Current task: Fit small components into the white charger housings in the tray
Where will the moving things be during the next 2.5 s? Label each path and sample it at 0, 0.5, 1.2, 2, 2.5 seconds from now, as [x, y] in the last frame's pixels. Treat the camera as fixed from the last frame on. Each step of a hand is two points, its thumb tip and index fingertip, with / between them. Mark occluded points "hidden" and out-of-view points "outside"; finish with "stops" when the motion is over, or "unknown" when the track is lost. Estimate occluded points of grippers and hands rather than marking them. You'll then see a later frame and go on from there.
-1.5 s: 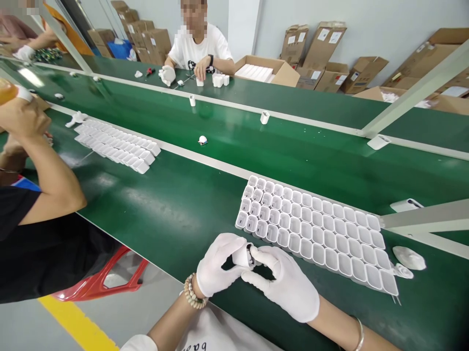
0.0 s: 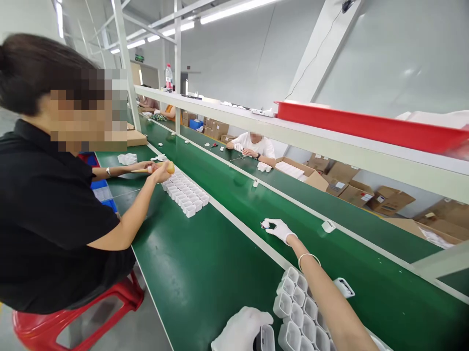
white charger housing: [265, 338] [262, 338] [271, 343] [277, 349] [275, 348]
small circuit board component: [265, 224] [288, 242] outside outside outside
left hand: [208, 199]/[212, 191] outside/[265, 315] outside/[272, 326] outside/[280, 337] outside/[278, 340]
right hand: [263, 226]/[264, 222] [269, 233]/[269, 230] outside/[279, 341] outside outside/[273, 348]

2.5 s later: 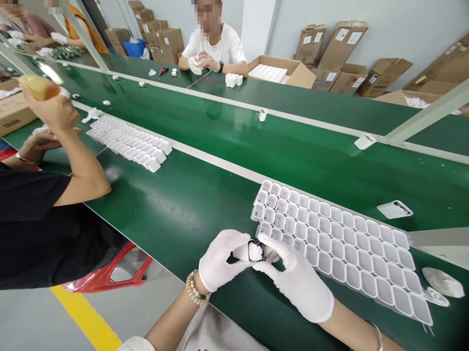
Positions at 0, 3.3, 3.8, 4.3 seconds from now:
white charger housing: [242, 252] outside stops
tray of white charger housings: [336, 244] [315, 235] [308, 233] [311, 233]
left hand: [252, 261]/[251, 241] [266, 175]/[254, 187] [268, 180]/[255, 185] [267, 180]/[252, 187]

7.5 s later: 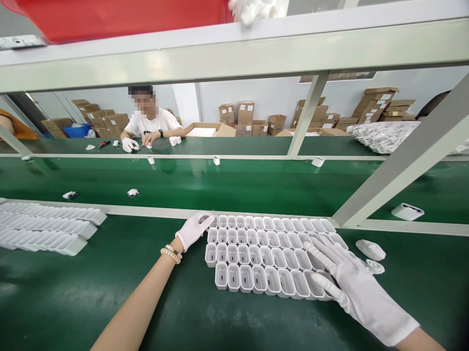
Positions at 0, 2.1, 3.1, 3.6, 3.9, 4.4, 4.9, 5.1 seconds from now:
white charger housing: [213, 221] [213, 221] [216, 222] [208, 222] [212, 219] [199, 225] [199, 195] [209, 193]
small circuit board component: [133, 193] [133, 193] [183, 198] [201, 196] [213, 214] [251, 245] [261, 231] [261, 228]
left hand: [214, 218]/[214, 221] outside [206, 233]/[211, 228] [66, 215]/[85, 220] outside [100, 221]/[115, 208] [197, 189]/[201, 187] [206, 194]/[196, 181]

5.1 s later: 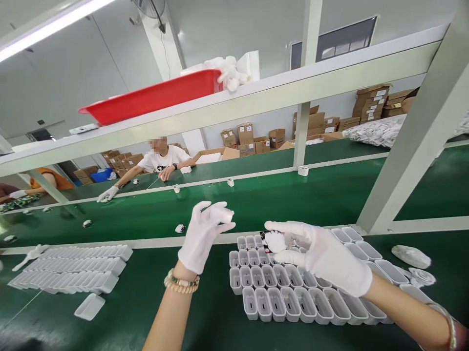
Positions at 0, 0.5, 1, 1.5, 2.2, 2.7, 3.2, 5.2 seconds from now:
white charger housing: [225, 215] [251, 262] [255, 267] [257, 268] [263, 268] [265, 271] [266, 268] hidden
small circuit board component: [273, 241] [265, 256] [268, 261] [266, 262] [268, 260] [271, 268] hidden hidden
left hand: [223, 217]/[212, 206] [258, 264]/[266, 234] [262, 261]/[268, 231] [263, 262]/[268, 233] [269, 262]/[265, 226] [259, 254]/[267, 228] [254, 253]/[266, 229] [227, 300]/[235, 282]
right hand: [271, 256]/[263, 228] [275, 285]/[260, 250] [275, 285]/[256, 257] [273, 285]/[261, 265] [262, 307]/[273, 296] [277, 287]/[266, 270] [273, 278]/[266, 262] unknown

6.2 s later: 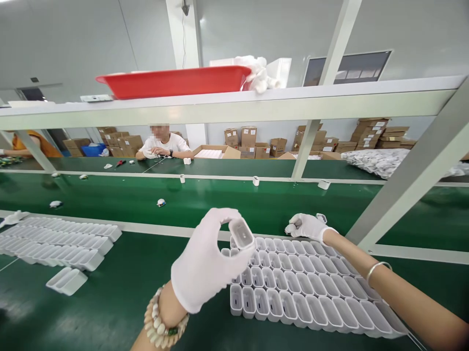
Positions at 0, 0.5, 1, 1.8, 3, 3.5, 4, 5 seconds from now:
white charger housing: [241, 235] [255, 259] [257, 261] [259, 259] [263, 258] [265, 262] [280, 269] hidden
small circuit board component: [292, 229] [281, 266] [275, 272] [274, 269] [275, 270] [272, 271] [275, 271] hidden
left hand: [243, 243]/[242, 223] [237, 264]/[265, 244] [243, 266]/[270, 246] [244, 265]/[270, 245] [246, 268]/[267, 253] [247, 279]/[263, 252] [266, 286]/[269, 255] [231, 270]/[230, 262]
right hand: [281, 220]/[285, 223] [284, 288]/[275, 258] [280, 288]/[277, 256] [274, 281]/[265, 263] [274, 280]/[260, 262] [270, 301]/[261, 238] [274, 282]/[256, 243] [263, 215]/[264, 211]

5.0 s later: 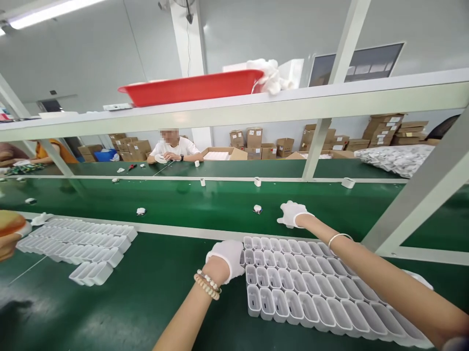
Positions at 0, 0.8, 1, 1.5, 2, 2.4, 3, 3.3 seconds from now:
white charger housing: [241, 256] [245, 236] [256, 250] [259, 258] [259, 260] [258, 256] [275, 258] [265, 256]
small circuit board component: [257, 209] [268, 214] [289, 248] [285, 255] [282, 256] [290, 249] [301, 248] [296, 246]
left hand: [244, 271]/[243, 263] [244, 245]/[250, 230] [246, 259]/[261, 243] [245, 262]/[264, 253] [245, 263]/[261, 258] [255, 265]/[271, 239] [269, 258]/[273, 242] [265, 256]/[270, 241]
right hand: [274, 216]/[275, 212] [265, 225]/[264, 216] [277, 268]/[276, 238] [272, 277]/[275, 272] [273, 274]/[285, 280] [274, 274]/[282, 240] [287, 254]/[292, 237] [281, 269]/[289, 237]

